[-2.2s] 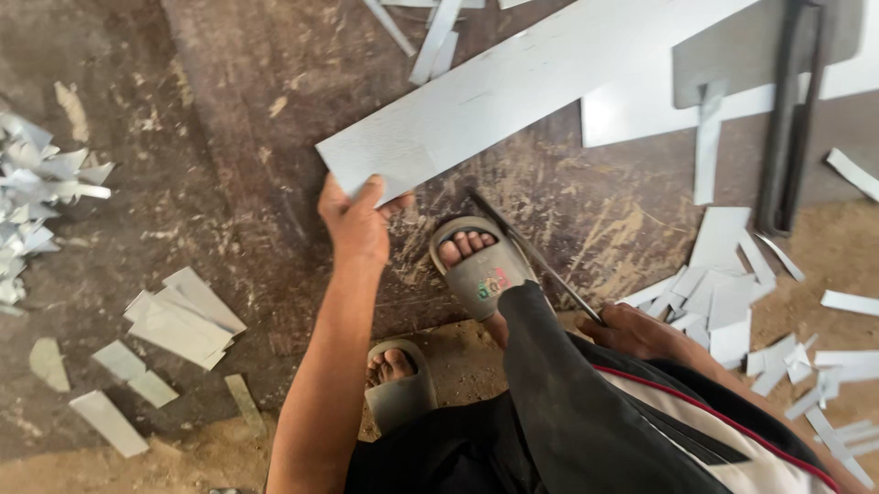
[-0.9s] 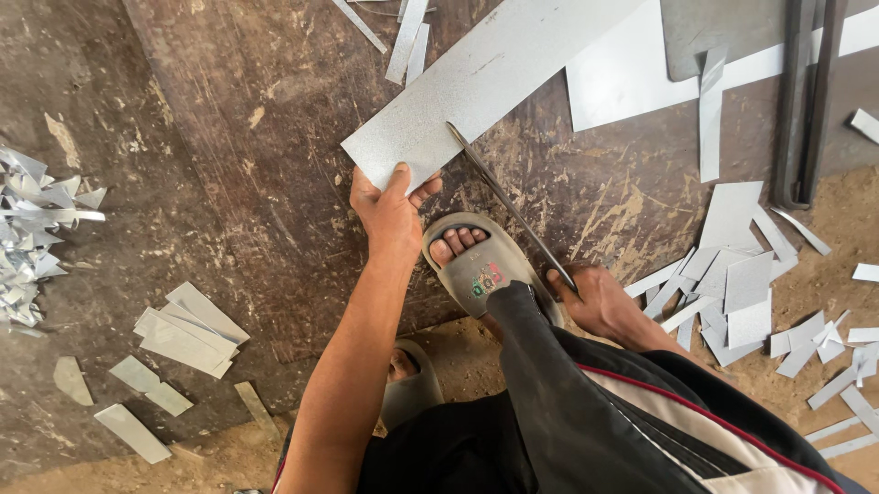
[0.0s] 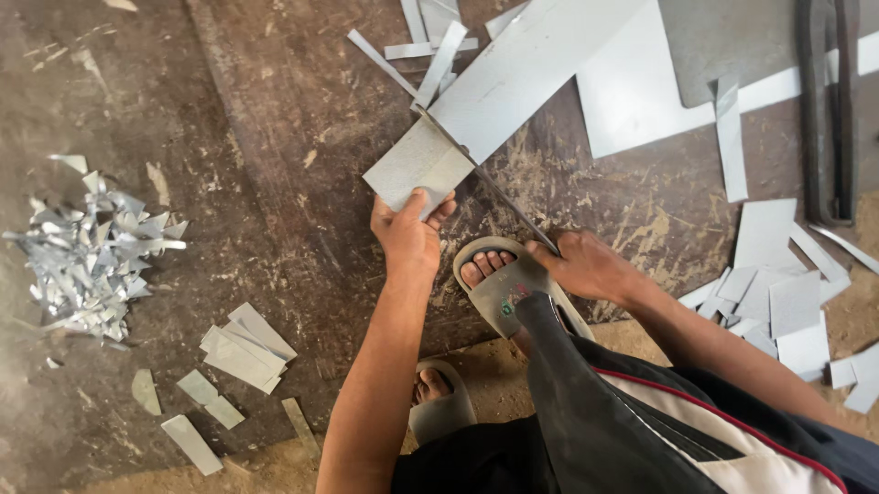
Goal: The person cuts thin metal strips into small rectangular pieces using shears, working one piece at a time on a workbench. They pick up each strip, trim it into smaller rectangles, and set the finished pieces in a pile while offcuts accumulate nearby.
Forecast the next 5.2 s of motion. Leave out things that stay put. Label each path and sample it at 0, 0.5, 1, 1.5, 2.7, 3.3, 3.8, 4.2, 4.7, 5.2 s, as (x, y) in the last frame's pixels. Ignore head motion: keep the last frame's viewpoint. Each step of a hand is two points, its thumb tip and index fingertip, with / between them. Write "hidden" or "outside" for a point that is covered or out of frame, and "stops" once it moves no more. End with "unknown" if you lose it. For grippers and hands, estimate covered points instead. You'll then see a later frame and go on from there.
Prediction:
large metal shears: (500, 195) (500, 205) (500, 205) (500, 205) (500, 205) (500, 205) (485, 193) (510, 215) (496, 194) (483, 181)
long wide metal strip: (529, 66) (526, 69) (525, 56) (499, 21) (466, 68) (468, 61) (433, 88) (430, 79) (421, 76) (436, 66)
small narrow metal strip: (442, 176) (385, 220) (325, 266) stops
rectangular metal piece: (418, 170) (319, 201) (287, 236) (360, 168) (369, 171) (370, 172) (344, 171) (357, 155) (365, 149) (375, 145)
left hand: (419, 192)/(406, 179) (302, 210)/(305, 199) (261, 247)/(258, 249) (344, 185)/(343, 177) (365, 203)/(339, 196) (362, 173)/(349, 163) (344, 173)/(322, 152) (350, 164)/(333, 147) (357, 157)/(337, 142) (367, 155)/(348, 139)
right hand: (539, 248)/(566, 276) (544, 202)/(568, 164) (514, 85)/(523, 96) (436, 138)/(427, 149) (427, 190)/(415, 163) (424, 193)/(414, 167) (535, 240)/(552, 211) (564, 261)/(577, 255) (540, 235)/(556, 257) (515, 217)/(547, 241)

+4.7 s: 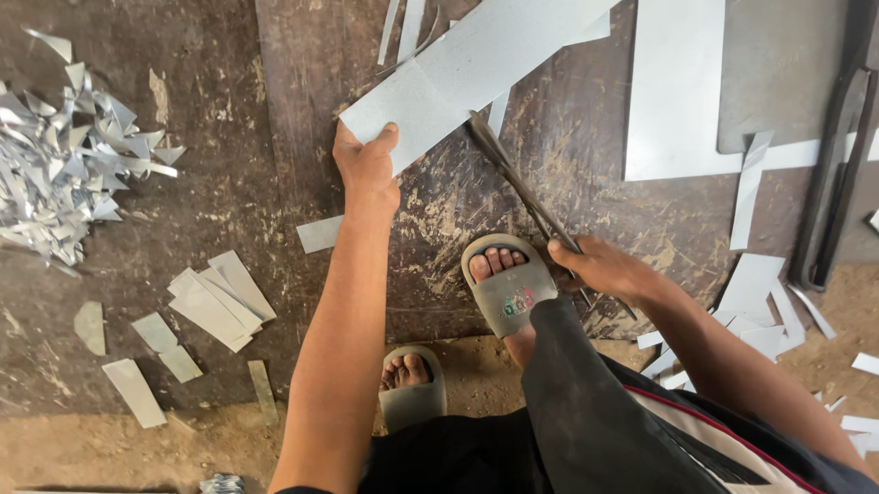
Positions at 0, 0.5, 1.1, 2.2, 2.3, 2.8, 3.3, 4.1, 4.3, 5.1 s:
large metal shears: (525, 196) (521, 181) (519, 176) (539, 199) (541, 234) stops
long wide metal strip: (481, 58) (495, 52) (502, 43) (547, 67) (547, 67) (567, 69) (601, 119) (585, 122) (584, 121) (592, 119)
rectangular metal piece: (400, 118) (408, 116) (409, 116) (314, 135) (293, 126) (293, 108) (407, 169) (418, 172) stops
rectangular metal piece: hidden hidden hidden (345, 154) (328, 152) (322, 143) stops
left hand: (392, 124)/(372, 103) (399, 125)/(381, 102) (401, 126)/(382, 104) (313, 151)/(294, 143) (290, 138)/(273, 130) (270, 127)/(270, 145) (379, 169)/(377, 160) (397, 203)/(377, 184) (393, 201)/(380, 180) (411, 164)/(396, 143)
right hand: (552, 245)/(559, 270) (533, 223)/(554, 252) (529, 224)/(547, 256) (547, 222)/(575, 199) (543, 166)/(562, 130) (542, 44)/(568, 22) (440, 116)/(468, 115) (462, 212)/(475, 178) (459, 212)/(471, 178) (472, 208)/(496, 185)

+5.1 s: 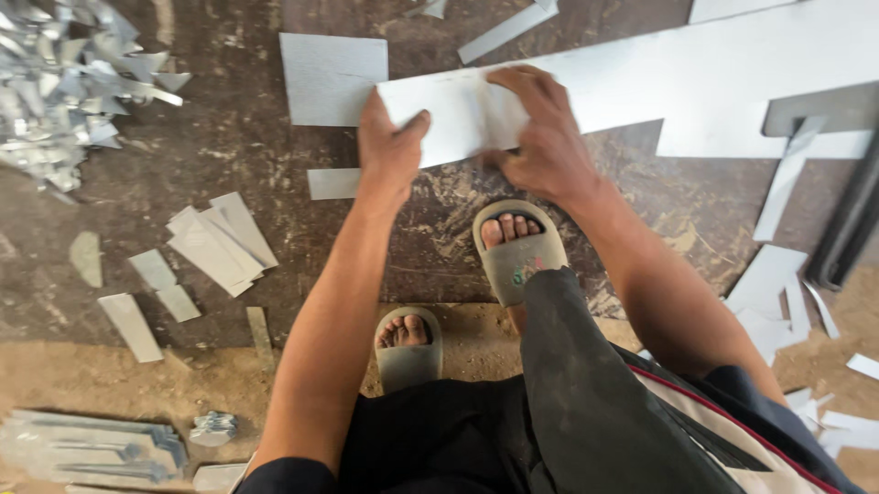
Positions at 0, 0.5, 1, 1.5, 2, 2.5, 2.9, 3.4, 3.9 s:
large metal shears: (556, 199) (551, 200) (589, 246) (558, 185) (556, 179) (553, 169) (542, 164) (548, 162) (568, 188)
long wide metal strip: (632, 80) (607, 67) (548, 38) (555, 53) (563, 42) (566, 47) (582, 51) (588, 59) (588, 59)
rectangular metal piece: (434, 118) (429, 111) (432, 105) (447, 113) (450, 112) (452, 117) (456, 126) (452, 135) (316, 71)
left hand: (429, 114)/(415, 89) (416, 117)/(404, 87) (425, 112)/(408, 89) (437, 120)/(419, 98) (441, 118)/(422, 93) (442, 123)/(426, 106) (444, 130)/(430, 112) (435, 138)/(426, 129) (295, 75)/(262, 44)
right hand: (489, 168)/(518, 145) (575, 254)/(595, 250) (618, 303)/(646, 336) (579, 252)/(583, 282) (572, 246)/(579, 268) (565, 235)/(568, 246) (557, 232)/(580, 256) (564, 232)/(592, 258) (559, 191)/(582, 200)

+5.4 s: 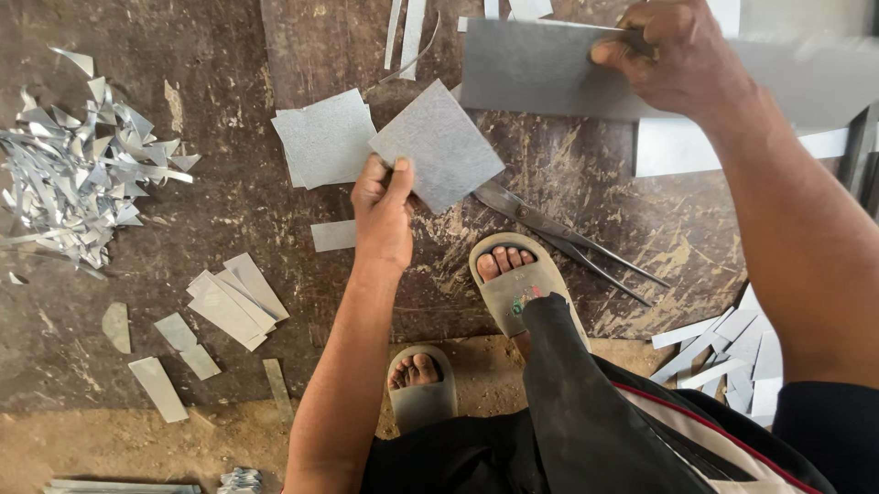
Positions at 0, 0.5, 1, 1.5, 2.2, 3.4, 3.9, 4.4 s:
large metal shears: (552, 232) (552, 232) hidden hidden hidden hidden (570, 248) (580, 252)
long wide metal strip: (666, 75) (605, 180) (594, 173) (590, 172) (591, 170) (597, 176) (533, 160) (526, 80)
rectangular metal piece: (437, 145) (427, 146) (450, 159) (449, 150) (449, 151) (454, 151) (387, 169) (404, 153)
left hand: (407, 154)/(411, 164) (404, 169)/(384, 140) (419, 178)/(413, 170) (427, 175)/(403, 158) (422, 173)/(406, 166) (443, 139)/(432, 123) (382, 168)/(365, 138) (394, 155)/(379, 146)
right hand: (597, 56)/(623, 55) (519, 140)/(546, 152) (471, 219)/(501, 188) (479, 205)/(501, 178) (476, 202)/(494, 172) (468, 205)/(489, 175) (580, 274)/(599, 256) (622, 299)/(629, 305)

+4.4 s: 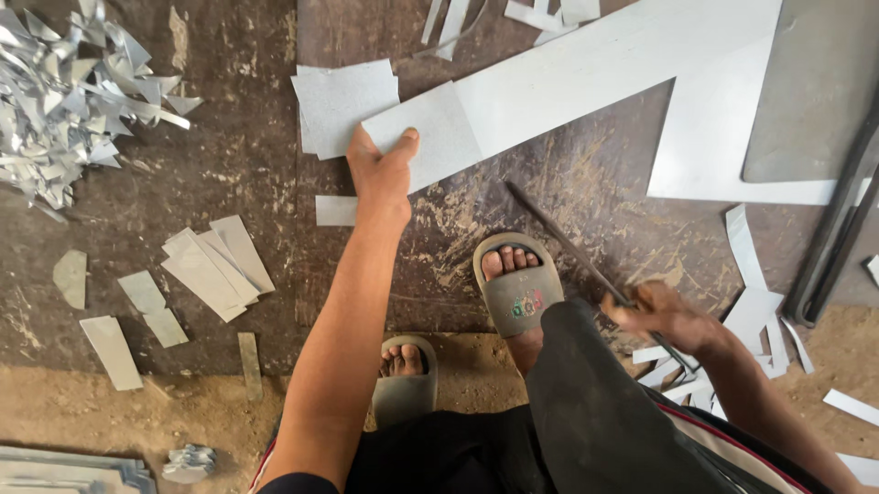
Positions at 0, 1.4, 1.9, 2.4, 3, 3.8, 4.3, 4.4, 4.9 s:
large metal shears: (584, 263) (555, 215) (545, 201) (539, 188) (567, 252) (596, 263) (596, 263) (596, 263) hidden
long wide metal strip: (556, 85) (551, 86) (556, 92) (576, 98) (582, 100) (648, 87) (607, 186) (595, 192) (561, 193)
rectangular metal piece: (423, 137) (455, 135) (459, 148) (464, 160) (308, 103) (447, 150) (449, 187) (453, 190) (465, 183)
left hand: (413, 137)/(398, 125) (447, 135)/(434, 122) (449, 145)/(434, 134) (453, 156)/(436, 146) (298, 114)/(275, 100) (424, 134)/(404, 160) (425, 162)/(408, 178) (431, 166)/(422, 181) (444, 159)/(442, 159)
right hand: (613, 314)/(617, 320) (572, 282)/(575, 296) (564, 272)/(570, 302) (556, 259)/(562, 284) (611, 279)/(637, 271) (590, 85)/(608, 76) (529, 140)/(537, 150) (522, 149)/(544, 167) (502, 225)/(510, 207)

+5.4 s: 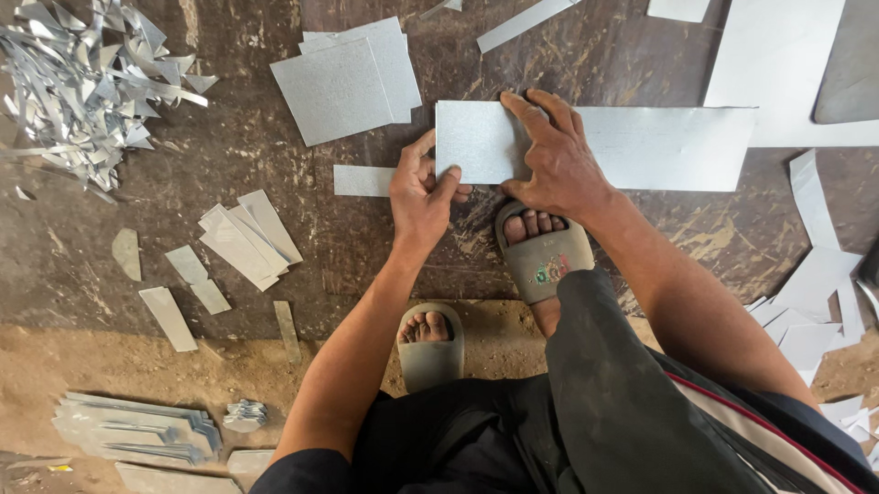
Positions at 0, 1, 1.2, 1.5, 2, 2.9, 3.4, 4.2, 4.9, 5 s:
large metal shears: hidden hidden (582, 200) (583, 209) (591, 206) (580, 187) (572, 184) (553, 165) (599, 208) (599, 208)
long wide metal strip: (595, 145) (587, 139) (554, 59) (534, 41) (539, 36) (554, 55) (558, 48) (612, 44) (630, 36) (630, 36)
rectangular metal piece: (483, 141) (479, 142) (429, 111) (430, 107) (436, 105) (470, 115) (468, 115) (481, 138) (319, 78) (314, 65)
left hand: (455, 166)/(436, 131) (473, 132)/(451, 99) (419, 119)/(403, 93) (426, 109)/(404, 94) (427, 106)/(405, 96) (460, 119)/(444, 104) (458, 117)/(442, 107) (469, 141)/(454, 133) (307, 86)/(289, 71) (298, 84)/(273, 71)
right hand: (509, 192)/(533, 171) (524, 197)/(553, 129) (616, 248)/(642, 235) (628, 265)/(647, 254) (660, 281)/(660, 291) (612, 255)/(618, 268) (604, 252)/(620, 282) (590, 240)/(609, 258) (652, 131)/(707, 137) (644, 69)/(712, 76)

